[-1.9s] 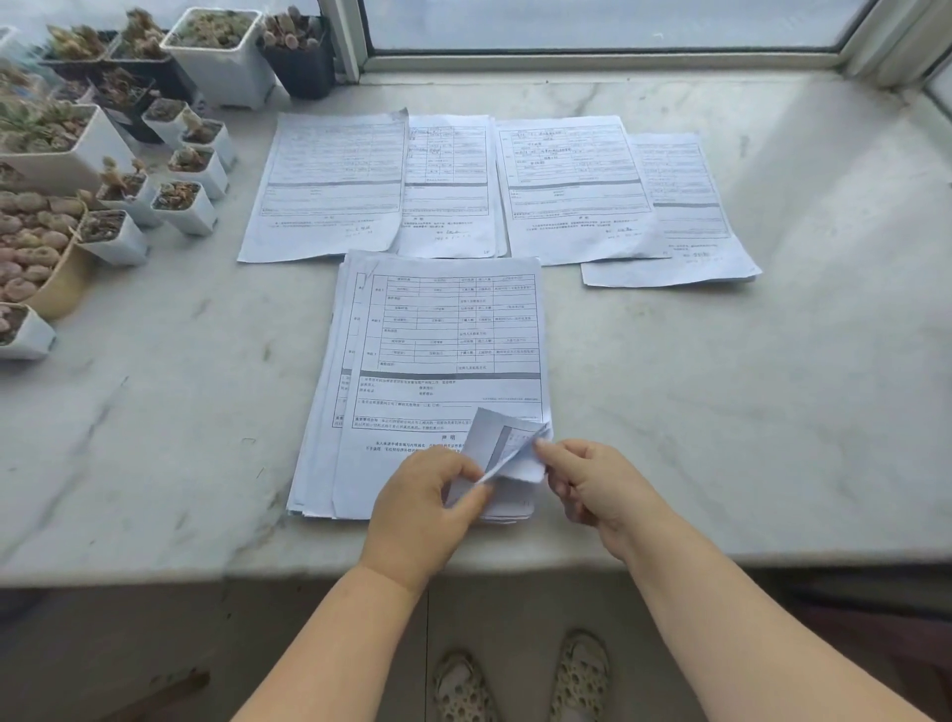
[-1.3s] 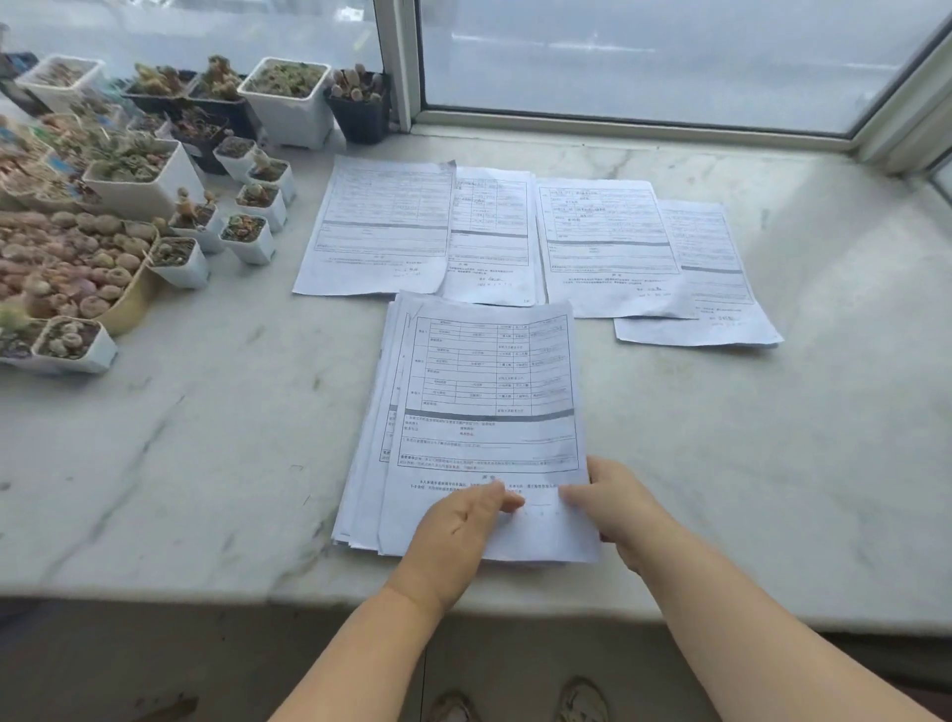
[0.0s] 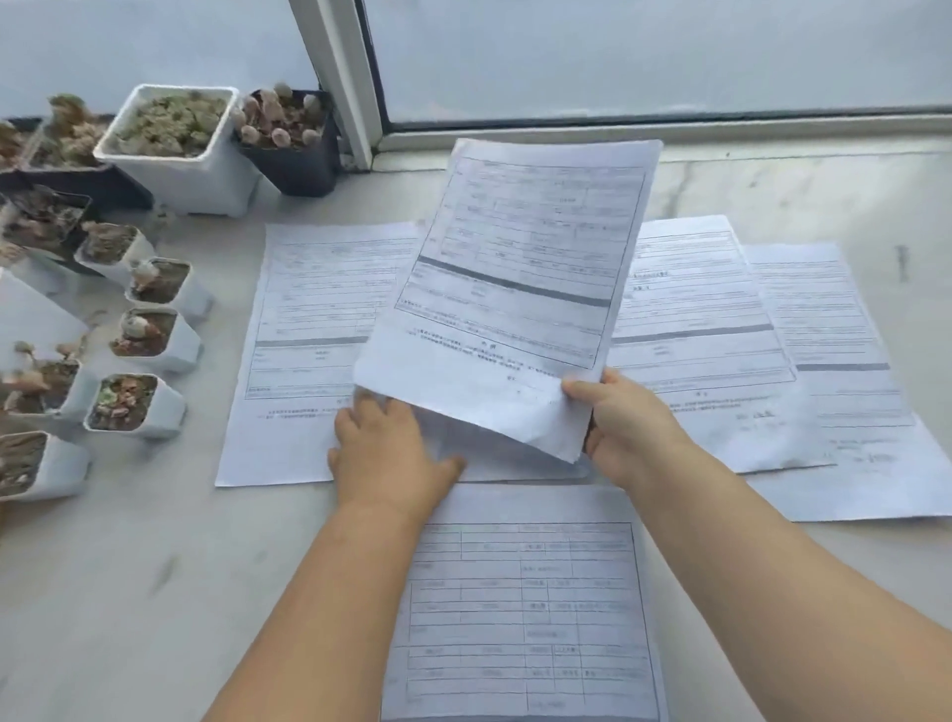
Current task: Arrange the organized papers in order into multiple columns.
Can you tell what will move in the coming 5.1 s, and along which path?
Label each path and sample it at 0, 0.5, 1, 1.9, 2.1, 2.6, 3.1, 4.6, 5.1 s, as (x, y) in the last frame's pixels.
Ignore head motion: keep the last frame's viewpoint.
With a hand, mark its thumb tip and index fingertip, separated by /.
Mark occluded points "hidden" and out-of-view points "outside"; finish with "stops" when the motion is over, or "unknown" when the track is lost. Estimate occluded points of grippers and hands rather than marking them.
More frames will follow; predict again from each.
printed form sheets: (521, 290) (531, 296) (454, 325) (474, 339) (477, 337) (486, 342) (471, 344) (470, 364) (470, 364)
printed form sheets: (524, 655) (524, 655) (524, 655) (524, 655) (524, 655) (524, 655) (524, 655) (502, 663) (501, 657)
dog-eared form sheets: (320, 345) (331, 345) (297, 313) (318, 342) stops
left hand: (462, 451)/(394, 405) (383, 439)/(390, 389) (301, 410)/(296, 398) (514, 449)/(499, 419) (508, 435)/(493, 427) (500, 430)/(507, 436) (422, 530)/(430, 477) outside outside
right hand: (563, 391)/(554, 364) (567, 391)/(562, 366) (545, 403)/(528, 397) (524, 400)/(568, 416) (522, 390)/(564, 410) (546, 395)/(551, 418) (543, 425)/(537, 415) outside outside

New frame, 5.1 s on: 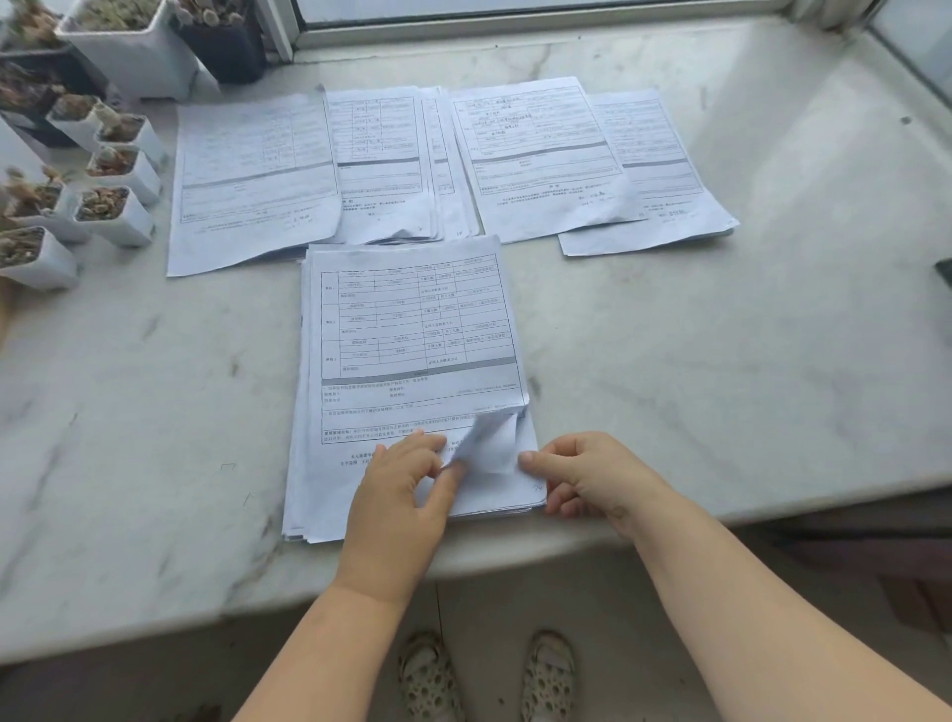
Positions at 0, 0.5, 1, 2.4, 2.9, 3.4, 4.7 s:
left hand: (462, 462)/(447, 496) (471, 471)/(444, 498) (450, 454)/(430, 489) (435, 461)/(445, 460) (436, 461)/(447, 462) (455, 466)/(436, 486) (470, 468)/(451, 477)
right hand: (512, 458)/(534, 473) (509, 454)/(534, 472) (531, 484)/(541, 442) (515, 460)/(526, 415) (501, 445)/(511, 443) (497, 431)/(508, 453) (509, 426)/(508, 407)

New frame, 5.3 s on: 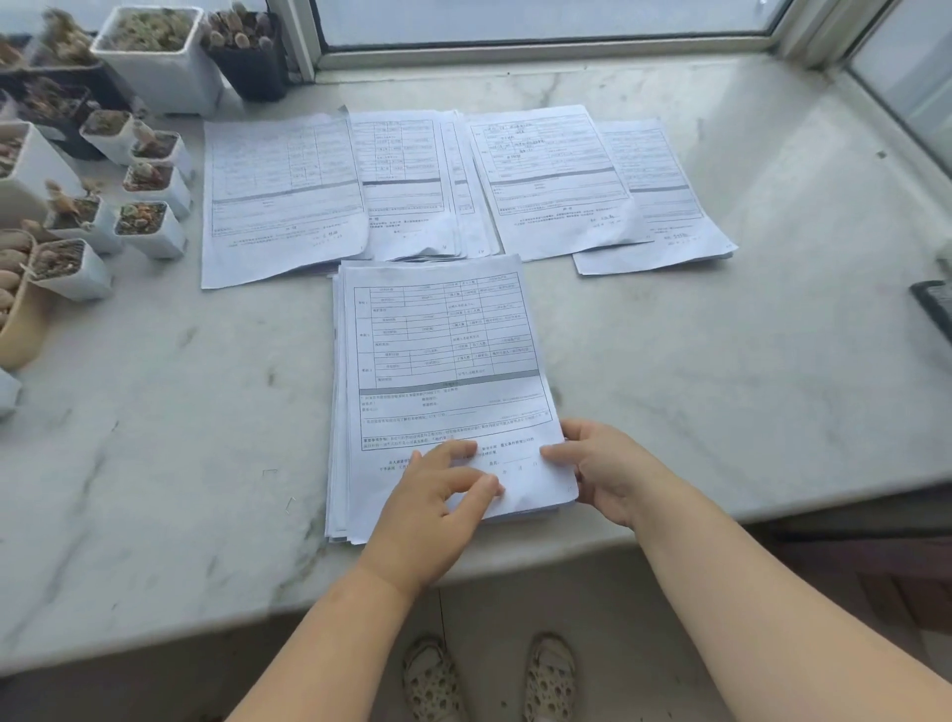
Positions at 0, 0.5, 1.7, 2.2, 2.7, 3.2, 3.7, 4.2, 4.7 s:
printed form sheets: (446, 384) (499, 289) (775, 185) (780, 188) (778, 181) (781, 180) (691, 174) (685, 184) (685, 179)
signed form sheets: (657, 192) (657, 192) (668, 176) (664, 181) (679, 173) (665, 193) (653, 161) (648, 175) (646, 186)
left hand: (492, 477)/(508, 499) (433, 349)/(422, 323) (688, 231)/(675, 246) (711, 251)/(697, 241) (682, 206)/(676, 236) (666, 260)/(669, 216) (654, 235)/(665, 183) (654, 243)/(667, 213) (591, 239)/(581, 190)
right hand: (547, 458)/(523, 439) (600, 407)/(582, 373) (832, 232)/(828, 220) (833, 234)/(828, 221) (829, 230)/(825, 216) (839, 228)/(833, 217) (705, 223)/(695, 218) (672, 220)/(661, 225) (702, 243)/(684, 227)

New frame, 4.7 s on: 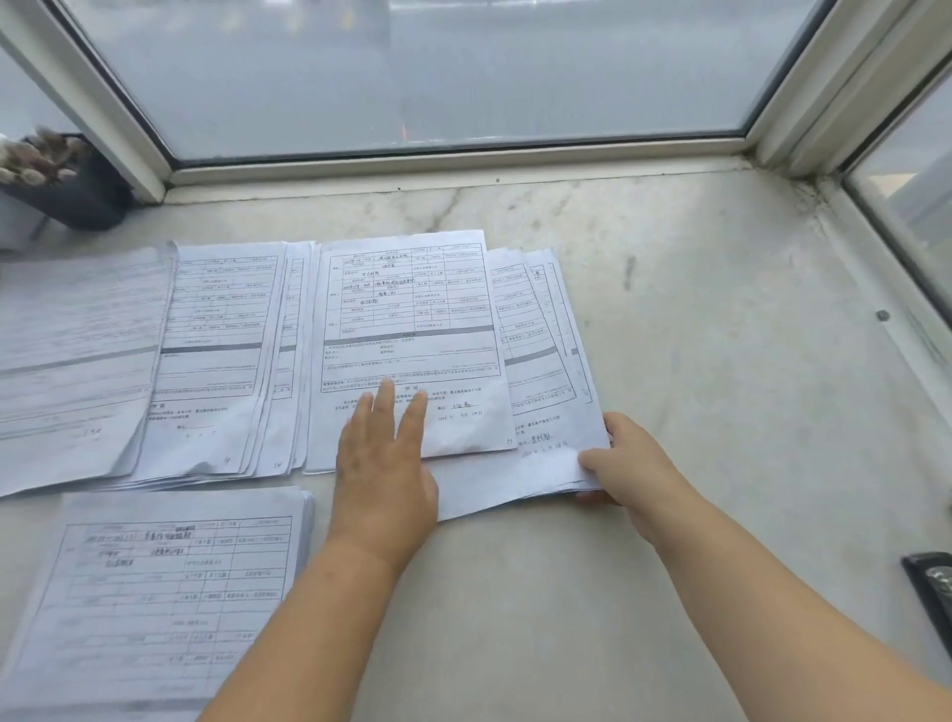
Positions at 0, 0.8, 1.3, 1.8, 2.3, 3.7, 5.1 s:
printed form sheets: (577, 365) (552, 355) hidden hidden hidden hidden hidden
filled-in form sheet: (156, 640) (156, 640) (156, 640) (156, 640) (189, 649) (473, 426) (264, 291)
left hand: (426, 458)/(419, 386) (410, 469)/(379, 404) outside outside outside outside (36, 471)/(73, 430)
right hand: (592, 461)/(573, 431) (557, 439)/(566, 409) outside outside outside (440, 580)/(420, 568) (240, 396)/(230, 378)

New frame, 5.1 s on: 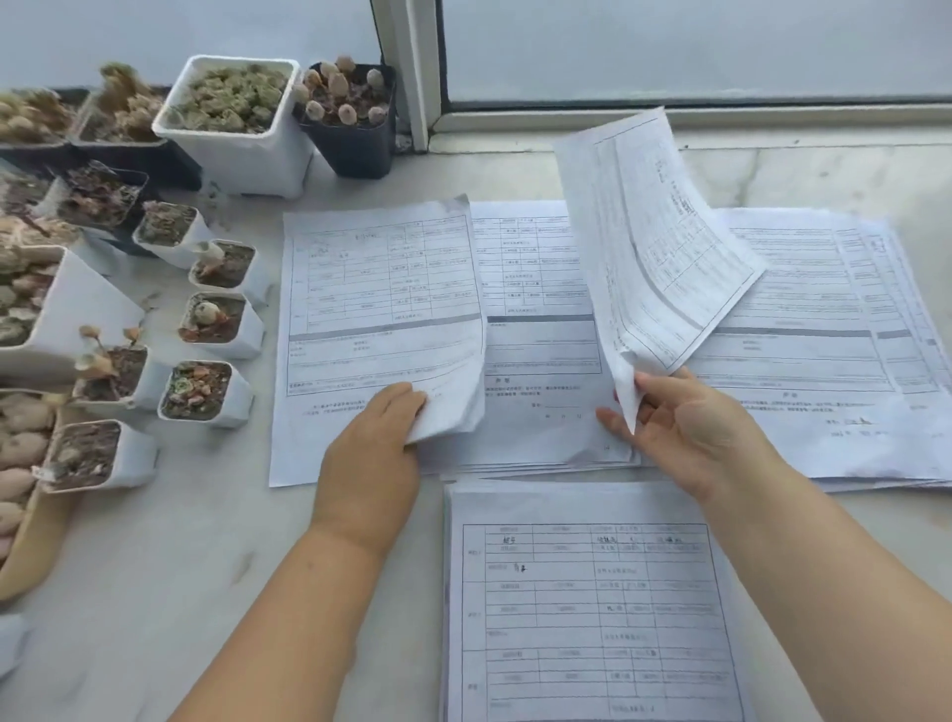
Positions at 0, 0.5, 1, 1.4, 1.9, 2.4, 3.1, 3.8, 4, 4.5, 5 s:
filled-in form sheet: (654, 260) (518, 320) (552, 334) stops
filled-in form sheet: (592, 655) (592, 655) (592, 655) (592, 655) (592, 655) (576, 679) (594, 714) outside (731, 636) (787, 310) (534, 230)
dog-eared form sheets: (381, 330) (323, 315) (401, 329) (402, 330) (402, 330) (402, 330) (402, 330) (402, 330) (402, 330) (395, 331) (390, 323)
left hand: (392, 446)/(417, 403) (317, 397)/(331, 385) (423, 462)/(446, 425) (507, 609)/(540, 563) outside outside outside outside outside (461, 455)/(467, 393) (423, 398)/(398, 429)
right hand: (625, 379)/(628, 359) (620, 397)/(605, 393) (600, 379)/(610, 349) (774, 704)/(776, 715) outside outside outside outside outside (781, 453)/(786, 442) (548, 348)/(547, 331)

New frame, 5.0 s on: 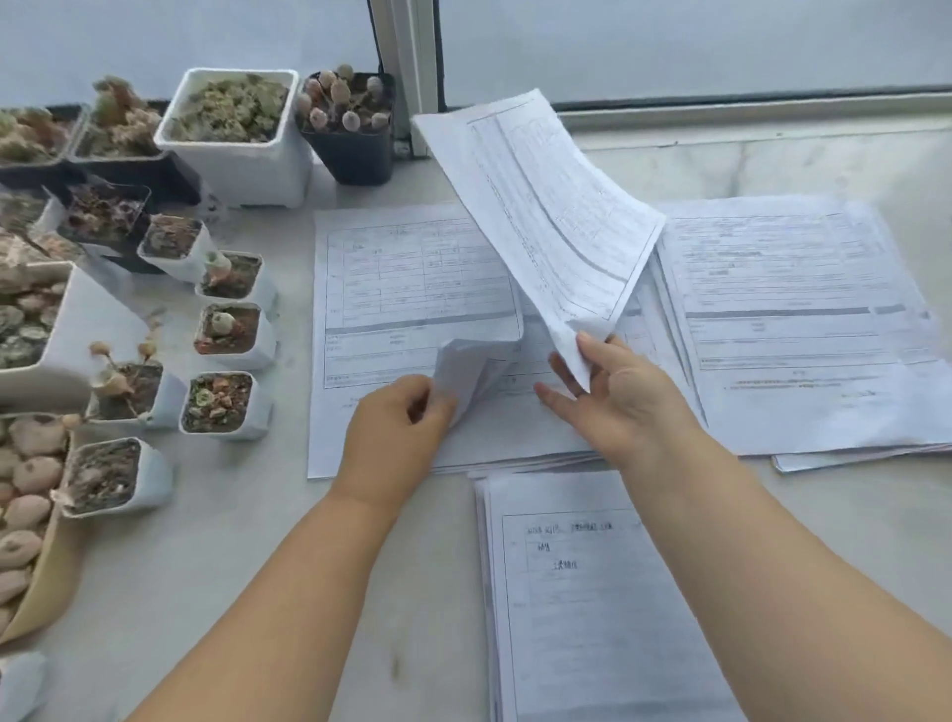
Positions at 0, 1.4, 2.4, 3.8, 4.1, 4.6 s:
filled-in form sheet: (550, 223) (543, 211) (498, 424) (583, 406) stops
faintly printed form sheet: (610, 640) (610, 640) (610, 640) (610, 640) (610, 640) (546, 529)
dog-eared form sheets: (409, 325) (409, 326) (411, 323) (452, 428) stops
left hand: (447, 396)/(427, 429) (451, 406)/(431, 401) (438, 422)/(464, 386) outside outside outside
right hand: (569, 339)/(569, 322) (565, 329)/(564, 306) (511, 384)/(495, 379) outside outside outside

